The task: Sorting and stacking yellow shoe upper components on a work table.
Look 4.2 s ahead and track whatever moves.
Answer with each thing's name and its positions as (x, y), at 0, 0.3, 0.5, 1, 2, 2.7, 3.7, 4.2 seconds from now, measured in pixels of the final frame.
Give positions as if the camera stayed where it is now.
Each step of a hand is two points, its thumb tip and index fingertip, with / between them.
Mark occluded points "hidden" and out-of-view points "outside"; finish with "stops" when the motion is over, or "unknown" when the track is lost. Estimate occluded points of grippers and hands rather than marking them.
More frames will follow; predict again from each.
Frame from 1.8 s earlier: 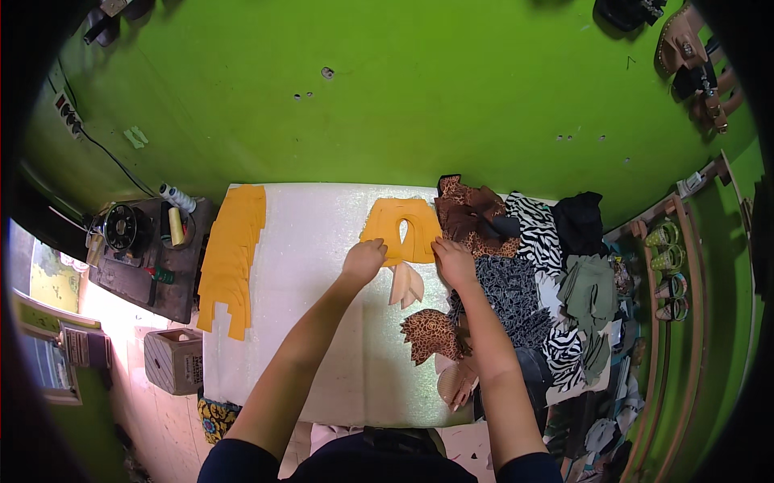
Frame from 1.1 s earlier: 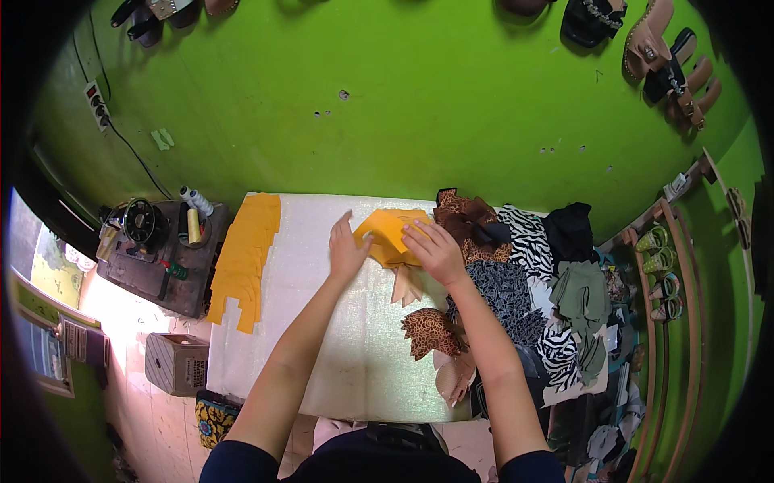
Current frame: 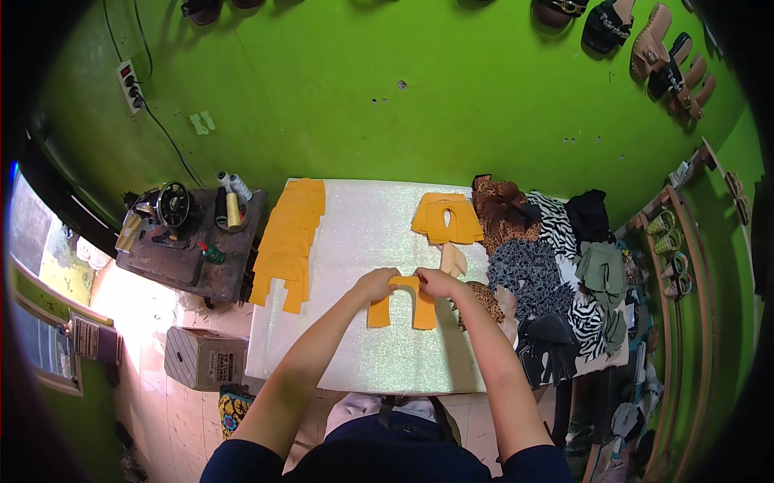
yellow U-shaped shoe upper piece: (404, 281) (415, 265) (414, 260) (409, 262) (409, 262) (411, 266) (414, 263) (409, 272)
small yellow half-moon piece: (451, 258) (451, 258) (445, 257) (449, 264) (414, 258) (412, 260) (415, 258) (409, 269)
left hand: (399, 287)/(398, 278) (400, 268)/(402, 263) (405, 259)/(403, 248) (437, 267)/(430, 256) (400, 261)/(396, 259) (395, 267)/(394, 260) (401, 266)/(399, 251) (394, 274)/(395, 271)
right hand: (420, 284)/(415, 277) (428, 270)/(425, 261) (442, 256)/(446, 247) (450, 264)/(459, 256) (423, 269)/(428, 271) (425, 272)/(430, 262) (435, 286)/(433, 270) (422, 274)/(420, 265)

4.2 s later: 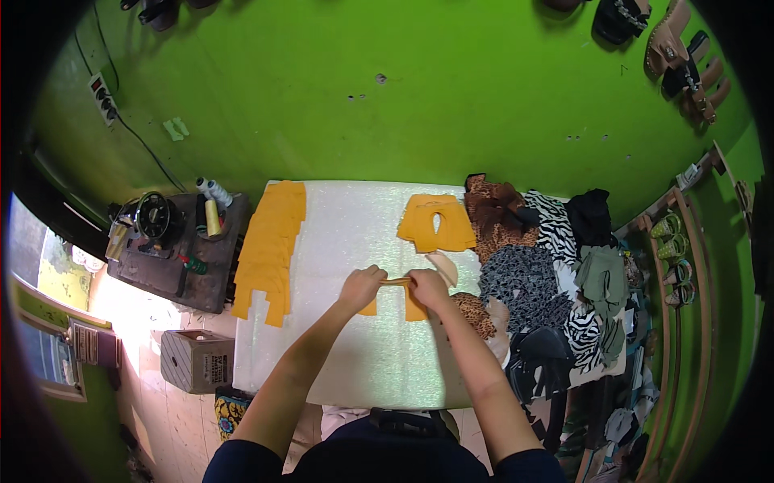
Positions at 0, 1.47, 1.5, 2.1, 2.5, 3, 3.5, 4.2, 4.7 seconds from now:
yellow U-shaped shoe upper piece: (394, 283) (260, 283) (260, 282) (261, 294) stops
small yellow half-moon piece: (394, 280) (261, 278) (261, 277) (261, 289) stops
yellow U-shaped shoe upper piece: (437, 209) (437, 209) (437, 209) (437, 209) (437, 209) (437, 209) (435, 211) (422, 234) (400, 269)
left hand: (380, 283)/(381, 279) (269, 307)/(266, 288) (272, 312)/(269, 291) (285, 314)/(282, 293) (356, 300)/(352, 290) (423, 248)/(423, 244) (413, 250)/(416, 240) (396, 261)/(402, 246) (370, 310)/(376, 295)
right hand: (409, 282)/(408, 272) (283, 308)/(285, 289) (280, 310)/(282, 290) (285, 316)/(280, 294) (358, 300)/(355, 286) (460, 250)/(461, 239) (463, 246)/(460, 232) (441, 262)/(439, 247) (414, 310)/(412, 304)

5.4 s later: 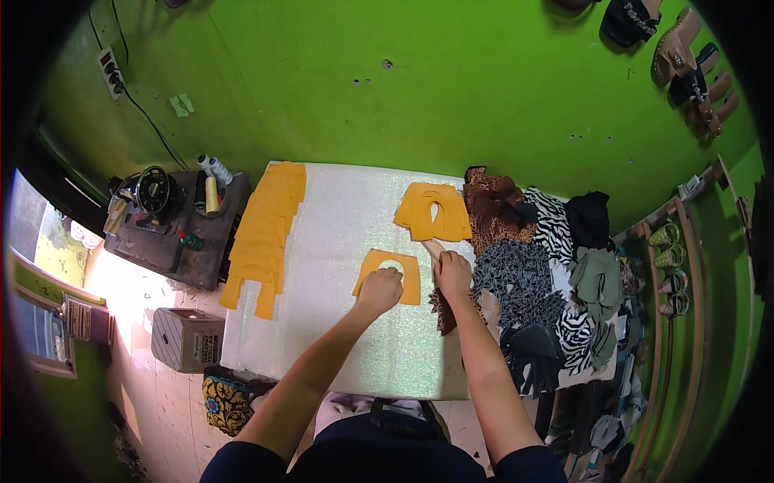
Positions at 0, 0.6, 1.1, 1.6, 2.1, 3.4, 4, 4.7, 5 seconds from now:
yellow U-shaped shoe upper piece: (392, 255) (392, 255) (392, 255) (393, 262) (395, 262) (269, 273) (257, 284) (253, 275) (249, 281)
small yellow half-moon piece: (433, 250) (433, 252) (397, 249) (395, 256) (397, 256) (267, 268) (255, 280) (253, 270) (249, 277)
left hand: (399, 283)/(398, 279) (422, 265)/(418, 261) (382, 254)/(380, 253) (380, 262)/(370, 264) (380, 264)/(373, 252) (262, 271)/(257, 259) (255, 286)/(251, 272) (267, 305)/(266, 283) (290, 291)/(289, 274)
right hand: (439, 262)/(443, 253) (433, 258)/(434, 259) (413, 258)/(416, 261) (410, 266)/(417, 270) (410, 267)/(423, 260) (290, 273)/(304, 275) (280, 289)/(296, 290) (268, 306)/(273, 284) (290, 291)/(292, 272)

